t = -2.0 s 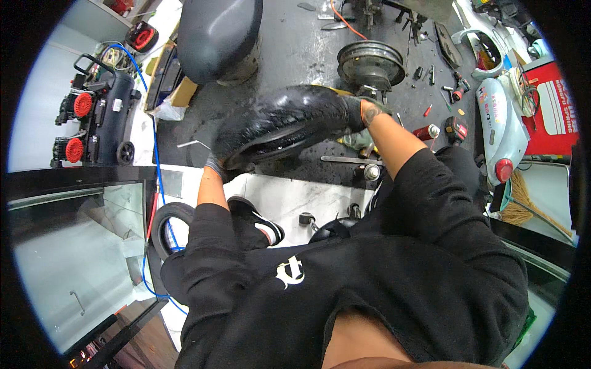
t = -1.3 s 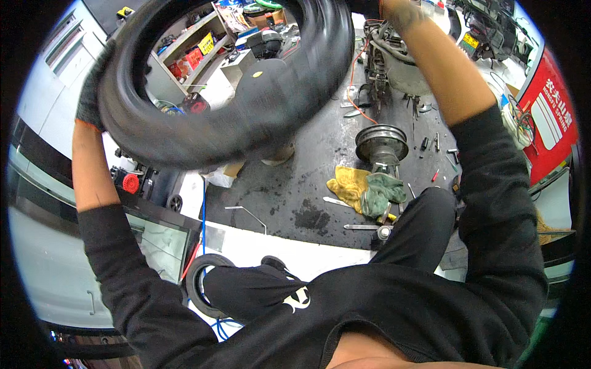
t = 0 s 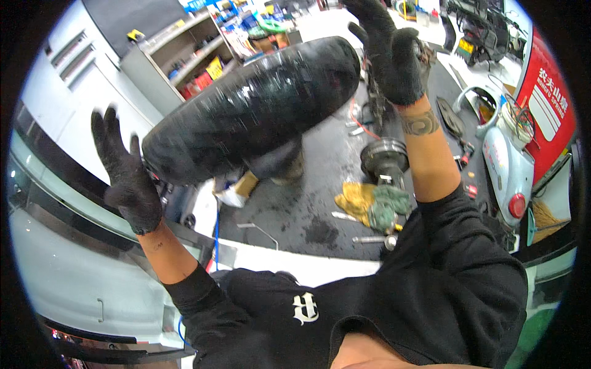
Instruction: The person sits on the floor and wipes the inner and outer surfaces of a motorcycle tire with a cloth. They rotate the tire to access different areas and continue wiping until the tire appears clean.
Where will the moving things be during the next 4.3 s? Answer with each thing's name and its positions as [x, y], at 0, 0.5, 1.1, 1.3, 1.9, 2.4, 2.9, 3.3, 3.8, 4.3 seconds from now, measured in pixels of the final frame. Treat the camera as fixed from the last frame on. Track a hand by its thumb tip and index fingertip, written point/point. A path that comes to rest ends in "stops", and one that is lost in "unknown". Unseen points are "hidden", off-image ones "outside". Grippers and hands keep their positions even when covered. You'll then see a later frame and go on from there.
black motorcycle tire: [251, 109] [285, 175] [309, 219] [316, 233] [277, 150] [304, 193] [286, 203] [308, 209] [303, 229] [297, 210]
left hand: [138, 178]/[116, 125] [215, 185]/[226, 175] [269, 218]/[279, 226] [281, 225]/[290, 231] [186, 185]/[194, 168] [287, 214]/[299, 215] [288, 234]/[291, 236] [260, 208]/[258, 208] [255, 231]/[266, 236] [236, 207]/[241, 207]
right hand: [377, 45]/[352, 14] [327, 166]/[324, 133] [336, 190]/[334, 188] [346, 194]/[343, 203] [361, 106]/[346, 103] [348, 185]/[341, 192] [305, 217]/[304, 184] [341, 216]/[332, 190] [340, 197]/[337, 204] [341, 170]/[331, 174]

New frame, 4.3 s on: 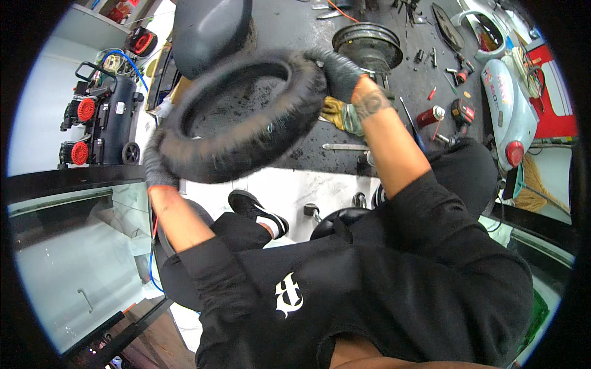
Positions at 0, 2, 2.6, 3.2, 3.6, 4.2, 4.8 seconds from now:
black motorcycle tire: [242, 115] [275, 112] [199, 92] [263, 111] [222, 75] [266, 134] [288, 125]
left hand: [159, 129]/[170, 125] [215, 130]/[225, 120] [79, 124]/[97, 95] [173, 108]/[190, 97] [106, 103]/[122, 79] [136, 96]/[149, 85] [206, 123]/[219, 118]
right hand: [307, 55]/[291, 61] [329, 86]/[317, 84] [359, 6]/outside [335, 47]/[321, 51] [343, 16]/outside [337, 22]/[316, 30] [335, 76]/[335, 72]

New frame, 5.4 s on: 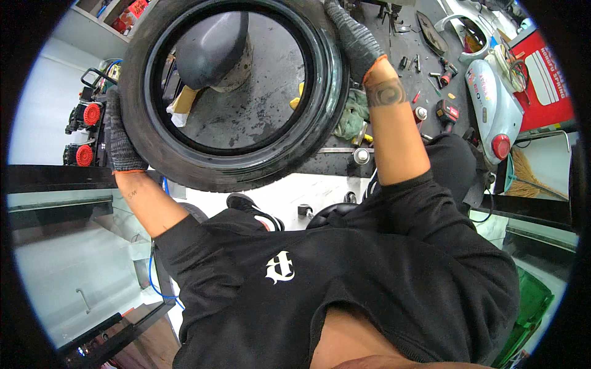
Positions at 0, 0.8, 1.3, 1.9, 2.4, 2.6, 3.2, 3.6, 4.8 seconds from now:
black motorcycle tire: [235, 90] [270, 135] [272, 64] [248, 85] [235, 80] [247, 70] [245, 128] [241, 126] [248, 138]
yellow cloth: [298, 98] [298, 98] [298, 98] [298, 98] [298, 98] [298, 98] [298, 98] [318, 97] [238, 91]
left hand: [109, 98]/[125, 85] [177, 115]/[188, 114] [151, 82]/[156, 76] [195, 106]/[217, 99] [203, 87]/[219, 65] [185, 70]/[210, 45] [240, 136]/[210, 111] [242, 137]/[210, 110] [250, 126]/[222, 124]
right hand: [333, 8]/[308, 12] [317, 59]/[303, 57] [336, 59]/[331, 55] [307, 74]/[296, 79] [302, 83]/[280, 87] [283, 87]/[261, 92] [343, 89]/[347, 92] [300, 121]/[305, 119] [259, 135]/[254, 123]

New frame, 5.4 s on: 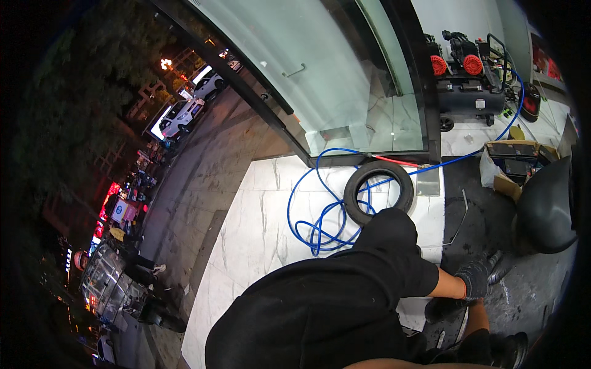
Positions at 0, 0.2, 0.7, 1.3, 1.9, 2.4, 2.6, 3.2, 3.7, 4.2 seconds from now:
black motorcycle tire: [471, 286] [474, 285] [481, 288] [485, 293] [484, 297] [478, 299] [472, 295] [462, 313] [489, 300] [490, 297]
yellow cloth: [510, 306] [508, 306] [502, 306] [495, 310] [489, 308] hidden hidden hidden hidden hidden
left hand: [505, 291]/[512, 263] [509, 288]/[514, 260] [484, 290]/[491, 257] [485, 292]/[496, 259] [482, 295]/[495, 262] [471, 297]/[484, 264] [456, 297]/[471, 264] [464, 321]/[483, 288] [481, 302]/[513, 263] [476, 306]/[495, 273]
right hand: [484, 287]/[491, 281] [484, 287]/[491, 282] [466, 280]/[472, 277] [454, 281]/[456, 281] [455, 279]/[457, 277] [429, 286]/[430, 283] [433, 289]/[435, 286] [427, 291]/[431, 292] [479, 266]/[482, 267] [457, 271]/[458, 270]

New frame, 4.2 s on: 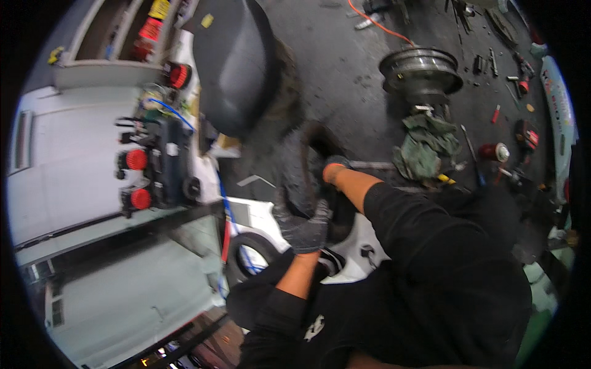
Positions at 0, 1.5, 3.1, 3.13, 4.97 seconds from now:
black motorcycle tire: [314, 180] [317, 177] [309, 184] [309, 185] [320, 197]
left hand: [324, 200]/[281, 187] [348, 197]/[309, 177] [312, 195]/[273, 173] [313, 195]/[274, 173] [332, 219]/[287, 197]
right hand: [325, 172]/[326, 169] [355, 173]/[354, 167] [325, 172]/[327, 164] [325, 171]/[327, 165] [321, 170]/[321, 166]

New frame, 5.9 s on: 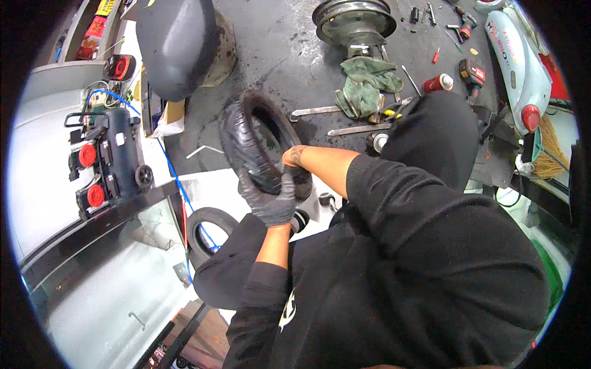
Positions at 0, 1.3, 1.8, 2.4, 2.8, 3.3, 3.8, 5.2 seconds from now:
black motorcycle tire: [263, 146] [255, 117] [251, 125] [252, 135] [263, 142] [264, 148] [260, 142] [263, 137]
yellow cloth: hidden [276, 139] [280, 120] [289, 85] [284, 106] [244, 162] [236, 139] [299, 87]
left hand: [288, 176]/[242, 170] [275, 154]/[233, 138] [265, 157]/[224, 144] [256, 159]/[215, 147] [227, 143]/[199, 136] [208, 159]/[204, 154] [203, 142]/[200, 140] [208, 123]/[200, 130]
right hand: [283, 173]/[287, 173] [266, 159]/[264, 156] [262, 149]/[261, 150] [273, 84]/[275, 87] [276, 86]/[281, 102] [250, 171]/[247, 161] [234, 146]/[241, 141] [292, 72]/[298, 67]

